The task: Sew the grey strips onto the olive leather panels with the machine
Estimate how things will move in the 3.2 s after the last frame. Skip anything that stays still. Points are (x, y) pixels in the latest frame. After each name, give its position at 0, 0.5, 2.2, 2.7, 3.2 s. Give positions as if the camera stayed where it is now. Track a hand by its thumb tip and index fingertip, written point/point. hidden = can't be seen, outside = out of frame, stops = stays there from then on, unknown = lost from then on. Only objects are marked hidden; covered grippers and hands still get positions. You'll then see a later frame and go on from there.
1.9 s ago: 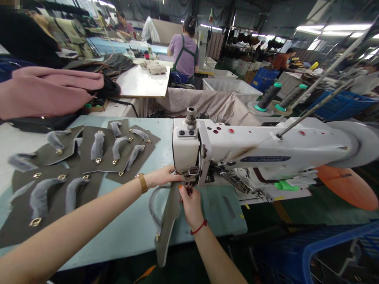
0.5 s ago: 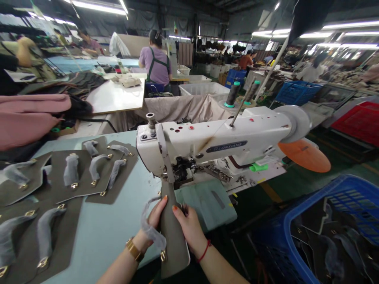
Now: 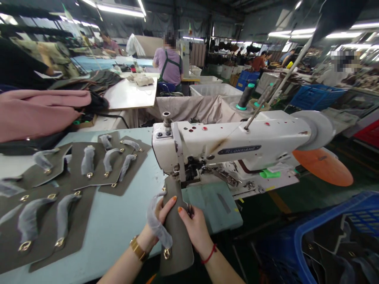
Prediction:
olive leather panel with grey strip: (174, 227) (171, 218) (167, 196) stops
small dark thread snips: (190, 211) (188, 202) (190, 185) stops
left hand: (175, 197)/(177, 196) (173, 192)/(174, 185) (174, 181)/(177, 179) stops
right hand: (180, 208)/(178, 213) (178, 202)/(177, 204) (182, 182)/(182, 191) stops

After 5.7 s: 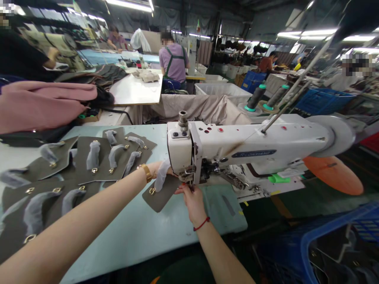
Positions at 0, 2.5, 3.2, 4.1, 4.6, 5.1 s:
olive leather panel with grey strip: (164, 186) (171, 189) (174, 186) (174, 185) (178, 192) (178, 190)
small dark thread snips: (191, 188) (192, 192) (191, 191) (192, 191) (202, 184) (202, 185)
right hand: (184, 183)/(178, 188) (183, 189)/(184, 196) (183, 189)/(183, 197) (184, 189)/(184, 196) (193, 185)/(202, 195) (193, 186)/(200, 196)

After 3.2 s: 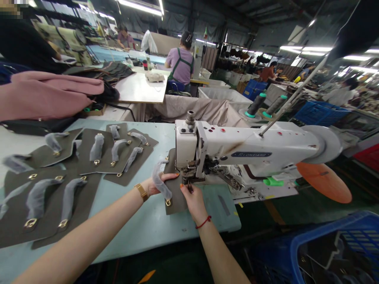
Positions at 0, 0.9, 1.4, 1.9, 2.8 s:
small dark thread snips: (189, 188) (191, 188) (201, 182) (201, 183) (192, 188)
right hand: (182, 186)/(182, 193) (184, 186)/(183, 192) (193, 182)/(200, 192) (193, 182)/(198, 193) (185, 185)/(186, 195)

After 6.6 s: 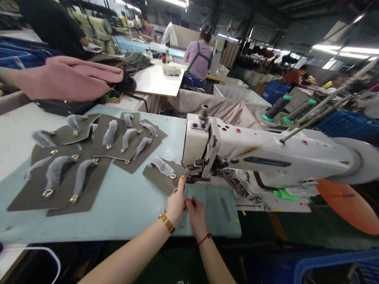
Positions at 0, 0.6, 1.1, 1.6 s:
olive leather panel with grey strip: (164, 174) (163, 173) (156, 182) (155, 183)
small dark thread snips: (194, 203) (188, 183) (194, 183) (194, 199)
left hand: (184, 182)/(186, 185) (172, 184)/(182, 167) (178, 187)/(181, 171) (177, 187)/(183, 178)
right hand: (188, 199)/(184, 205) (182, 177)/(178, 187) (187, 180)/(183, 186) (188, 192)/(182, 202)

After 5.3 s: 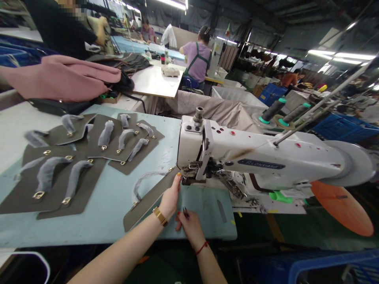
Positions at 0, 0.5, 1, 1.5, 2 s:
olive leather panel with grey strip: (151, 199) (153, 194) (150, 197) (162, 211) (176, 215)
small dark thread snips: (185, 213) (189, 190) (181, 184) (185, 186) (190, 187)
left hand: (179, 175)/(183, 179) (174, 167)/(174, 166) (180, 174)/(186, 165) (184, 176)/(188, 170) (182, 177)/(183, 174)
right hand: (179, 211)/(176, 220) (184, 184)/(177, 194) (177, 178)/(172, 189) (179, 182)/(179, 192) (183, 184)/(185, 192)

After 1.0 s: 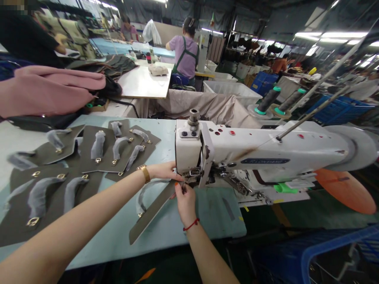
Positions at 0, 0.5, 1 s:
olive leather panel with grey strip: (153, 210) (167, 222) (183, 224)
small dark thread snips: (184, 189) (188, 190) (194, 190)
left hand: (182, 180)/(187, 168) (185, 181)/(189, 173) (183, 182)/(185, 178)
right hand: (178, 184)/(175, 195) (182, 187)/(182, 198) (186, 189)/(189, 197)

